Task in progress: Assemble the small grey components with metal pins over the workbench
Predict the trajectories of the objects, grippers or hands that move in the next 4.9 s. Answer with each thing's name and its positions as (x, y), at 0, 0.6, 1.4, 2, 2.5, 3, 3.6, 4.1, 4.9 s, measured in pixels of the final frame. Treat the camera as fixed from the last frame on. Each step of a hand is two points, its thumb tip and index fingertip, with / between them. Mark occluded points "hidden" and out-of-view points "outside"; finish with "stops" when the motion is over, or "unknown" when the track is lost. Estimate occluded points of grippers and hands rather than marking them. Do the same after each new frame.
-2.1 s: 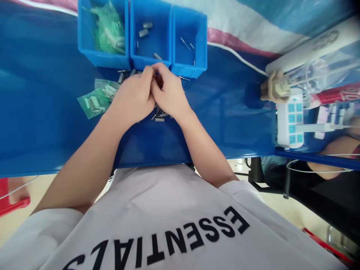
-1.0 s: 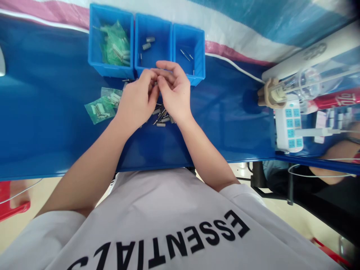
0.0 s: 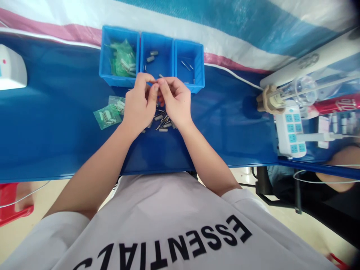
left hand: (161, 87)/(158, 84) (161, 87)/(156, 86) (155, 83)/(155, 84) (150, 81)/(151, 89) (160, 87)/(158, 80) (151, 80)/(153, 86) (158, 84)/(154, 86) (159, 85)/(156, 84) (156, 84)/(155, 95)
right hand: (162, 77)/(155, 83) (161, 77)/(155, 82) (159, 77)/(154, 78) (152, 81)/(151, 81) (161, 75)/(156, 79) (155, 80)/(151, 80) (160, 76)/(155, 81) (162, 76)/(158, 81) (158, 76)/(156, 81)

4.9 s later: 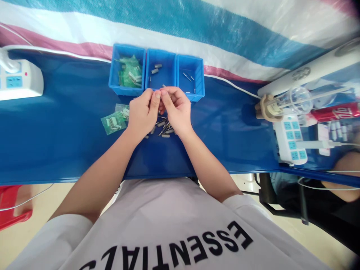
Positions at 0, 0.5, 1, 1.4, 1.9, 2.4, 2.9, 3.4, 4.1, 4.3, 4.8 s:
small grey cylinder: hidden hidden hidden (158, 91) (163, 92) (162, 94) hidden hidden (156, 89) (152, 87) (146, 82)
left hand: (160, 95)/(159, 104) (162, 95)/(159, 97) (165, 97)/(164, 93) (160, 94)/(160, 92) (165, 97)/(163, 93) (164, 95)/(161, 96) (160, 92)/(159, 99) (158, 92)/(157, 101) (155, 91)/(155, 101) (147, 85)/(149, 95) (142, 78)/(146, 92)
right hand: (162, 88)/(160, 92) (164, 87)/(161, 95) (166, 88)/(162, 87) (164, 89)/(162, 92) (168, 86)/(164, 92) (168, 86)/(163, 94) (164, 88)/(161, 94) (160, 90)/(158, 90) (159, 91)/(158, 87) (157, 93)/(157, 88) (160, 95)/(157, 94)

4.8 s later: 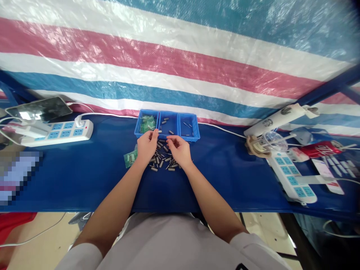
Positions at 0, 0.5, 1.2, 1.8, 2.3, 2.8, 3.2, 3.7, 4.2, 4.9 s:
left hand: (157, 130)/(159, 136) (160, 134)/(160, 140) (161, 135)/(160, 140) (162, 135)/(161, 141) (163, 136)/(162, 141) (161, 134)/(160, 139) (161, 135)/(161, 140) (164, 138)/(166, 134) (168, 141)/(169, 138) (168, 140)/(168, 141)
right hand: (168, 140)/(166, 138) (166, 127)/(164, 126) (165, 128)/(163, 127) (186, 118)/(188, 117) unknown

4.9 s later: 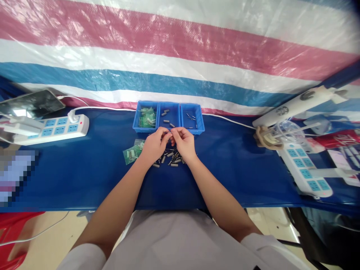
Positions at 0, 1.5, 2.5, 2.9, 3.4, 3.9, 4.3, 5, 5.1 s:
right hand: (172, 129)/(171, 132) (174, 127)/(174, 132) (172, 129)/(171, 129) (171, 134)/(168, 132) (168, 141)/(162, 141) (175, 128)/(178, 128) (171, 131)/(173, 128) (174, 127)/(173, 131) (174, 128)/(173, 131)

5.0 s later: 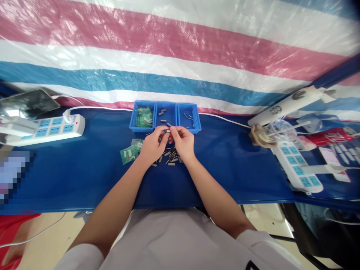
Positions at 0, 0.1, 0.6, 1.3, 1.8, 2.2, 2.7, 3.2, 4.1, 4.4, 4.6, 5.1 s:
left hand: (168, 135)/(168, 129) (167, 134)/(168, 128) (167, 133)/(166, 132) (167, 134)/(166, 128) (165, 132)/(164, 132) (166, 133)/(167, 129) (165, 132)/(165, 133) (167, 133)/(165, 130) (165, 132)/(165, 137) stops

